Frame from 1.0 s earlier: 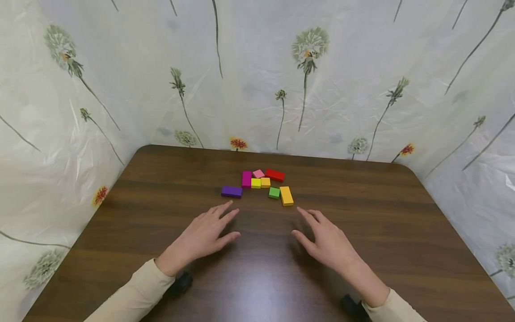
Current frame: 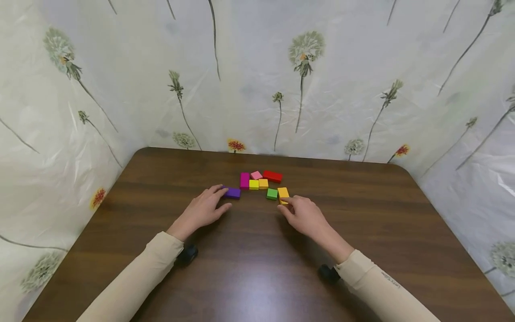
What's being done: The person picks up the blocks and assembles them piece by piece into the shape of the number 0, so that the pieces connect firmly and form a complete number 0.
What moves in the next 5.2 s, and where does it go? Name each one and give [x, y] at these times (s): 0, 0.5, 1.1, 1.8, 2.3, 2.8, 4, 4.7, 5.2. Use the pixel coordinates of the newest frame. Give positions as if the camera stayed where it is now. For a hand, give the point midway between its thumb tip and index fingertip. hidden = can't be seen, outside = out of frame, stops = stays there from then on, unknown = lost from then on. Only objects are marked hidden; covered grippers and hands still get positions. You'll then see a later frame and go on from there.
purple rectangular block: [231, 193] [231, 193] [230, 194] [229, 196] [230, 197] [237, 202] [250, 231] [257, 249] [258, 256]
left hand: [241, 195] [241, 190] [239, 190] [239, 193] [239, 195] [244, 199] [256, 226] [262, 242] [263, 249]
right hand: [289, 203] [284, 193] stops

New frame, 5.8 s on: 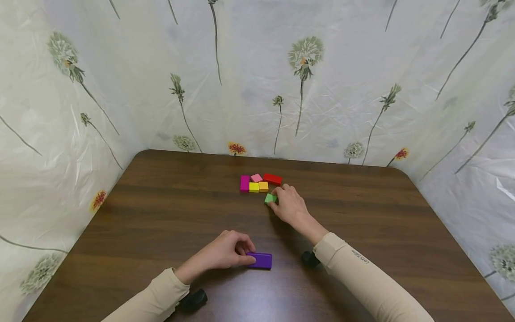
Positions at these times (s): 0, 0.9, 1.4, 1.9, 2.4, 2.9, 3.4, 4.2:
green square block: [270, 199] [270, 201] [270, 200] [272, 201] [272, 204] [273, 209] [276, 213] [278, 222]
right hand: [280, 199] [280, 199] [276, 195] [279, 199] [281, 201] [284, 204] [287, 209] [288, 217]

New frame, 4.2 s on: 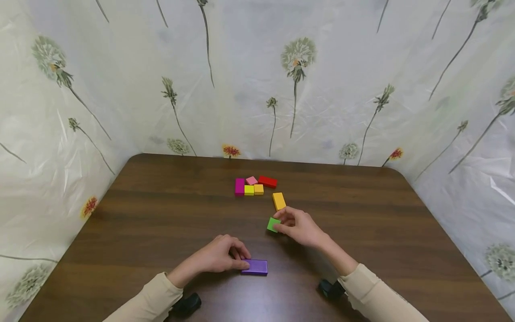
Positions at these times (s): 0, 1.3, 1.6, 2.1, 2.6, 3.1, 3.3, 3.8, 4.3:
green square block: [274, 225] [274, 236] [272, 238] [272, 243] [271, 247] [272, 249] [273, 249] [274, 251] [274, 255]
right hand: [283, 220] [284, 231] [282, 234] [282, 238] [281, 242] [279, 244] [280, 243] [281, 245] [282, 248]

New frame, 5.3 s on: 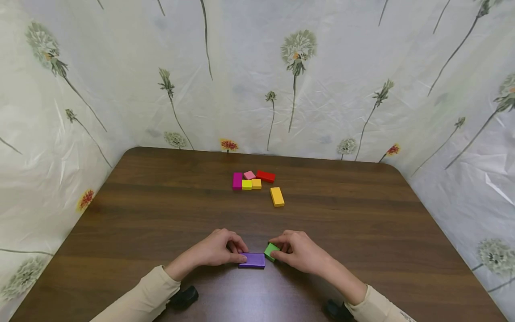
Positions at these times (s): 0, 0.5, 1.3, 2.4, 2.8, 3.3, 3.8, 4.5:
left hand: [257, 254] [257, 254] [257, 253] [251, 212] [254, 204] [256, 196] [257, 190] [261, 189]
right hand: [279, 245] [282, 251] [270, 278] [271, 277] unknown

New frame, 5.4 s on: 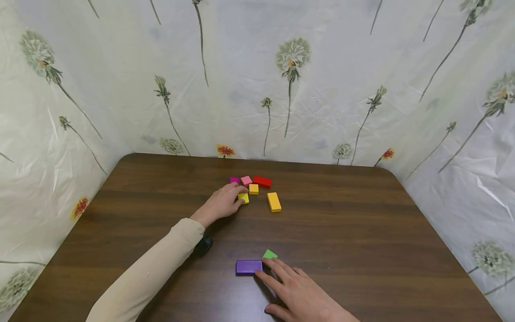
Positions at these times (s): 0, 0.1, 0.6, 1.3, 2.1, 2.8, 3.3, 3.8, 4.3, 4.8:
yellow square block: [244, 198] [244, 198] [243, 200] [241, 202] [238, 211] [234, 226] [233, 232] [231, 239] [231, 244] [231, 245]
left hand: [256, 196] [257, 196] [257, 197] [253, 198] [251, 205] [246, 220] [244, 226] [244, 233] [244, 238] [244, 239]

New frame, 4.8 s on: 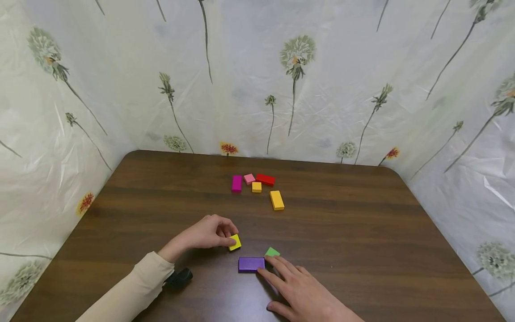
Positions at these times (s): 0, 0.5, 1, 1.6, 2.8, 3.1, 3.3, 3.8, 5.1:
yellow square block: [234, 242] [235, 245] [235, 249] stops
left hand: [247, 237] [246, 239] [246, 243] [245, 246] [248, 266] [252, 278] [252, 280] stops

